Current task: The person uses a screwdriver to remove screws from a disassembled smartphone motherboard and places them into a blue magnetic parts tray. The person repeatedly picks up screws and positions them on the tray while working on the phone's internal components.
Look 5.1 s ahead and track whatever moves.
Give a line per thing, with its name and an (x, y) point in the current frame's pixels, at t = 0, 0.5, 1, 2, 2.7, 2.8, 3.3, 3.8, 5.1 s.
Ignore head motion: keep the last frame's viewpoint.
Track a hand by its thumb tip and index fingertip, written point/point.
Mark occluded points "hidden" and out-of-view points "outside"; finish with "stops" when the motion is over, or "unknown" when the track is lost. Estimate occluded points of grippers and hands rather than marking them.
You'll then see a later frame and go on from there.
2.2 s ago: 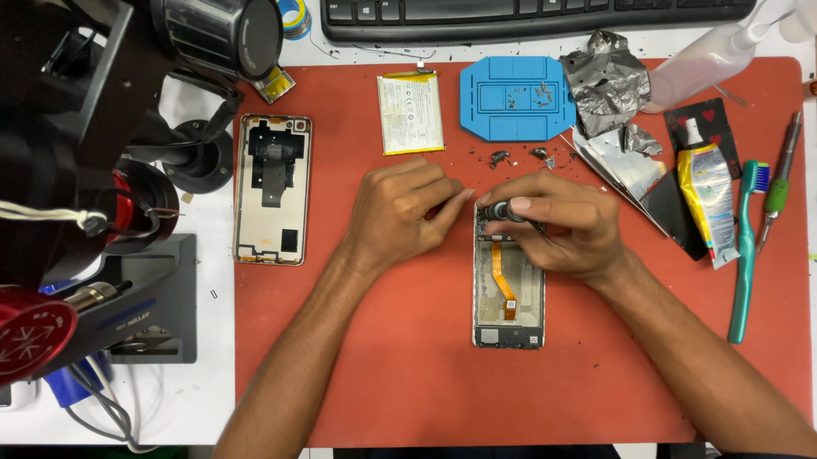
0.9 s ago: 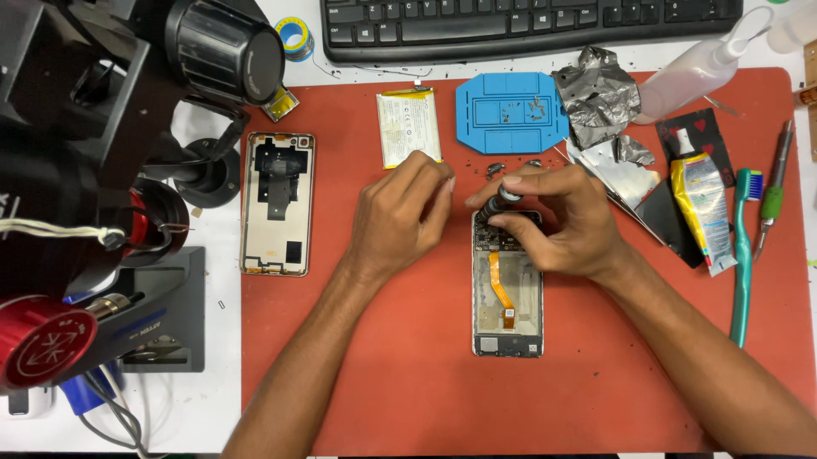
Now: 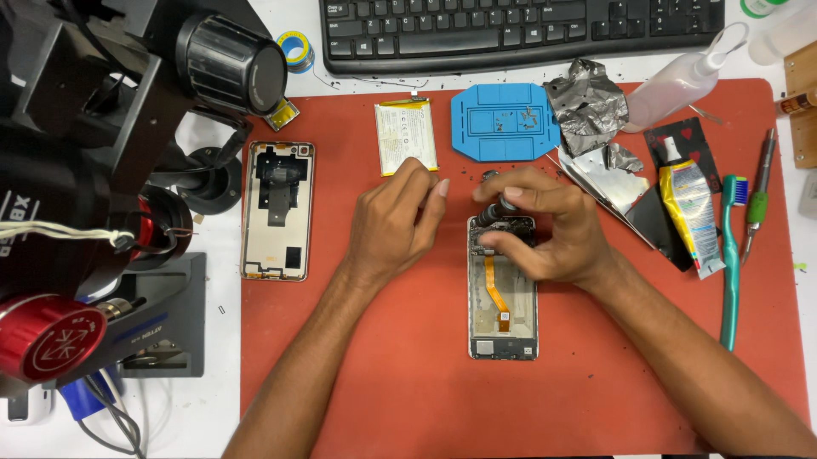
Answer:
right hand: (475, 236)/(505, 195) (479, 235)/(511, 206) (474, 231)/(505, 200) (472, 225)/(488, 201) (481, 230)/(509, 197) (476, 233)/(510, 193) (479, 230)/(508, 199) (480, 242)/(499, 216) (476, 228)/(490, 207)

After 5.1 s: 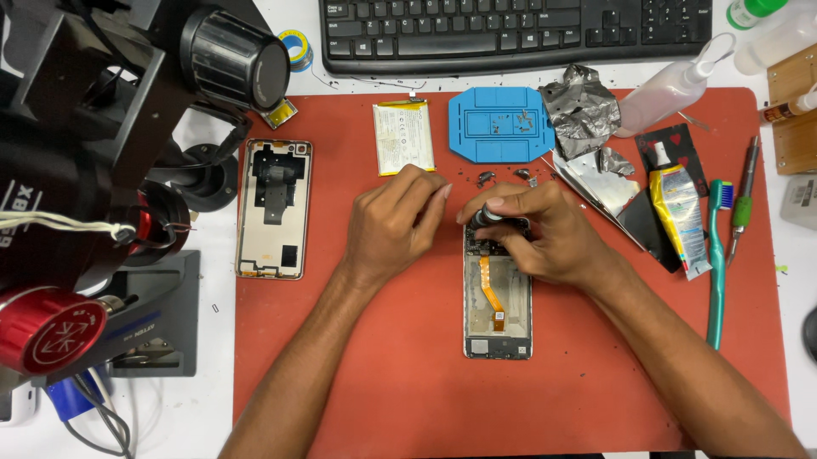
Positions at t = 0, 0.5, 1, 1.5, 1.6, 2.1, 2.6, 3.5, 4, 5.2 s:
dark grey precision screwdriver: (485, 217) (489, 216) (523, 181) (545, 180) (548, 178) (549, 180) (549, 183) (540, 180) (529, 188) (513, 206)
left hand: (446, 186)/(445, 190) (447, 188)/(445, 191) (455, 193)/(459, 188) (478, 210)/(471, 209) (478, 209)/(472, 211) (479, 208)/(470, 211) (486, 222)/(476, 205) (462, 207)/(458, 199) (422, 170)/(430, 217) (444, 181)/(444, 191)
right hand: (473, 228)/(488, 207) (470, 229)/(489, 206) (502, 204)/(555, 138) (526, 190)/(585, 150) (529, 189)/(590, 148) (525, 191)/(592, 155) (519, 194)/(594, 155) (516, 198)/(579, 135) (507, 209)/(553, 161) (501, 222)/(523, 195)

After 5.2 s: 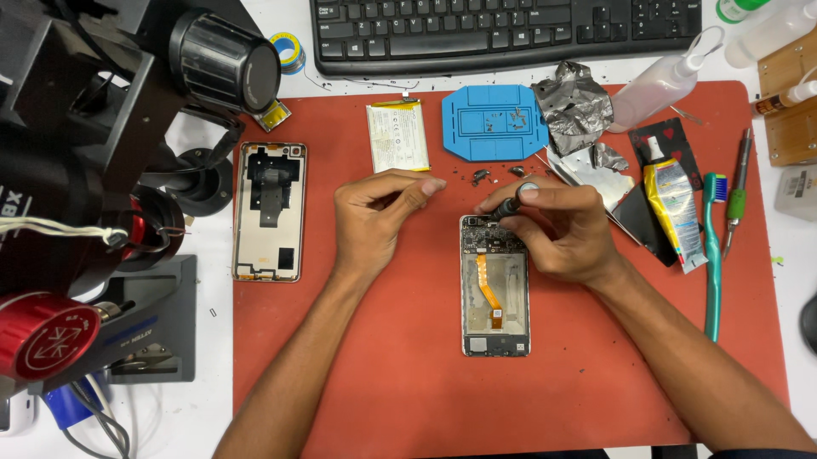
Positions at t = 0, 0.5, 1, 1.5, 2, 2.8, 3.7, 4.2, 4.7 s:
left hand: (439, 183)/(439, 193) (423, 170)/(422, 210) (389, 161)/(399, 201) (428, 173)/(415, 211) (406, 162)/(411, 209) (435, 179)/(432, 200) (443, 192)/(445, 175) (451, 196)/(456, 183) (453, 202)/(452, 203)

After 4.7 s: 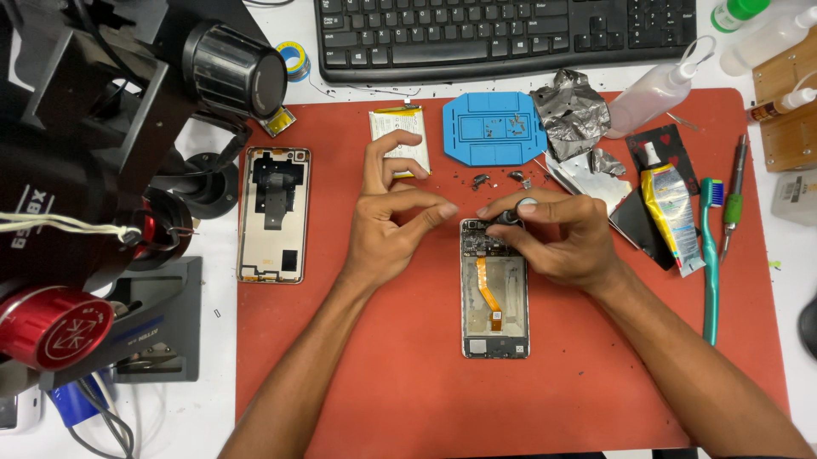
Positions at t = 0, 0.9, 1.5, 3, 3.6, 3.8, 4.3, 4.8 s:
dark grey precision screwdriver: (508, 217) (511, 207) (509, 204) (534, 181) (560, 152) stops
left hand: (453, 204)/(453, 205) (465, 212)/(454, 202) (435, 179)/(422, 226) (440, 184)/(434, 223) (476, 147)/(477, 141) (481, 137)/(487, 134) (476, 140)/(486, 136) (488, 130)/(495, 128)
right hand: (485, 232)/(516, 205) (495, 222)/(522, 189) (494, 223)/(520, 189) (518, 197)/(558, 148) (551, 155)/(607, 113) (551, 153)/(606, 112) (549, 155)/(601, 113) (546, 157)/(597, 112)

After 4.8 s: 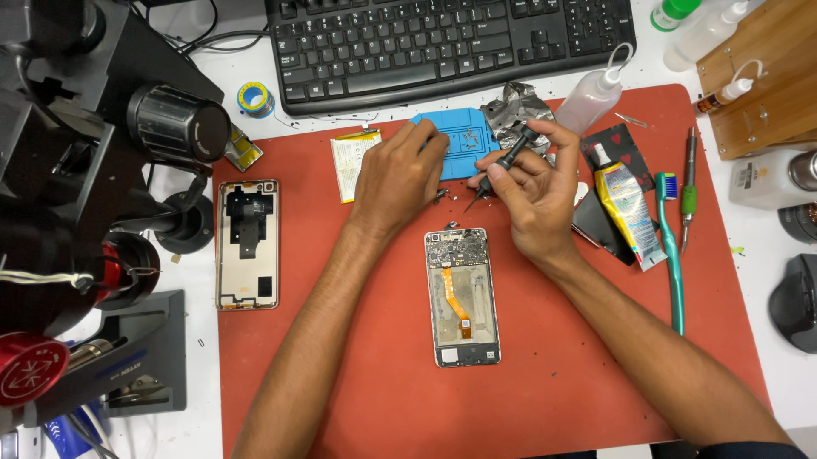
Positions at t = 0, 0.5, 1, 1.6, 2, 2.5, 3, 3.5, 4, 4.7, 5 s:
dark grey precision screwdriver: (503, 163) (508, 162) (495, 182) (488, 187) (486, 188) (494, 191) (485, 195) (462, 222) (471, 224) (476, 218) (467, 220)
left hand: (438, 147)/(445, 145) (416, 156)/(423, 172) (433, 225)/(429, 215) (434, 228)/(429, 224) (438, 231)/(426, 216) (444, 255)/(442, 249) (446, 264)/(449, 254) (445, 265)/(447, 255) (422, 243)/(419, 238) (393, 214)/(384, 222) (399, 212)/(385, 222)
right hand: (493, 168)/(533, 123) (499, 163)/(540, 122) (494, 180)/(542, 138) (483, 190)/(526, 147) (479, 192)/(525, 150) (472, 207)/(522, 153) (468, 211)/(506, 162) (455, 235)/(465, 210) (457, 248)/(488, 213) (466, 236)/(496, 201) (460, 237)/(480, 200)

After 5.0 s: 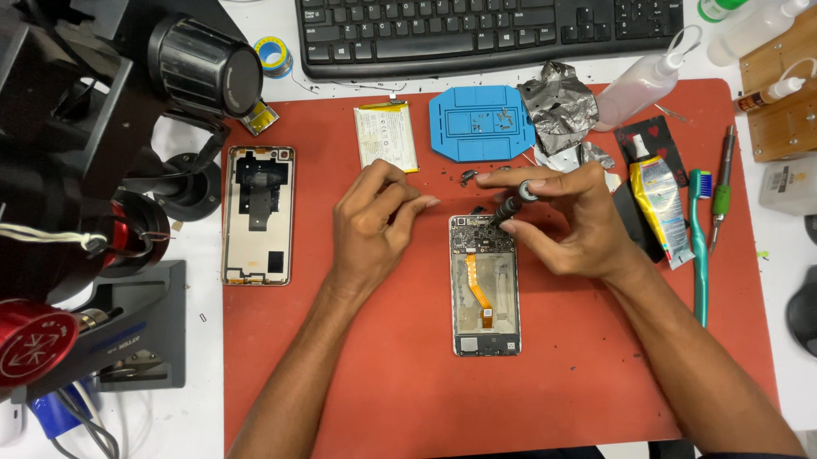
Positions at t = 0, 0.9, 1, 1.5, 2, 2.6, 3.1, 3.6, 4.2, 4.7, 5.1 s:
dark grey precision screwdriver: (511, 205) (516, 210) (510, 213) (515, 203) (514, 202) (528, 187) (552, 153) (550, 153) (555, 158) (561, 180) (546, 194)
left hand: (431, 192)/(415, 201) (435, 199)/(418, 224) (449, 208)/(426, 228) (450, 206)/(410, 228) (437, 198)/(431, 206) (437, 168)/(439, 156) (465, 120)/(474, 119) (465, 117)/(473, 122) (445, 181)/(451, 209) (477, 232)/(476, 227) (476, 234)/(473, 229)
right hand: (499, 223)/(531, 184) (497, 232)/(541, 193) (491, 237)/(525, 199) (502, 221)/(534, 184) (499, 218)/(533, 178) (519, 202)/(560, 154) (539, 162)/(594, 113) (535, 164)/(590, 111) (554, 163)/(613, 110) (554, 191)/(613, 140) (536, 204)/(597, 163)

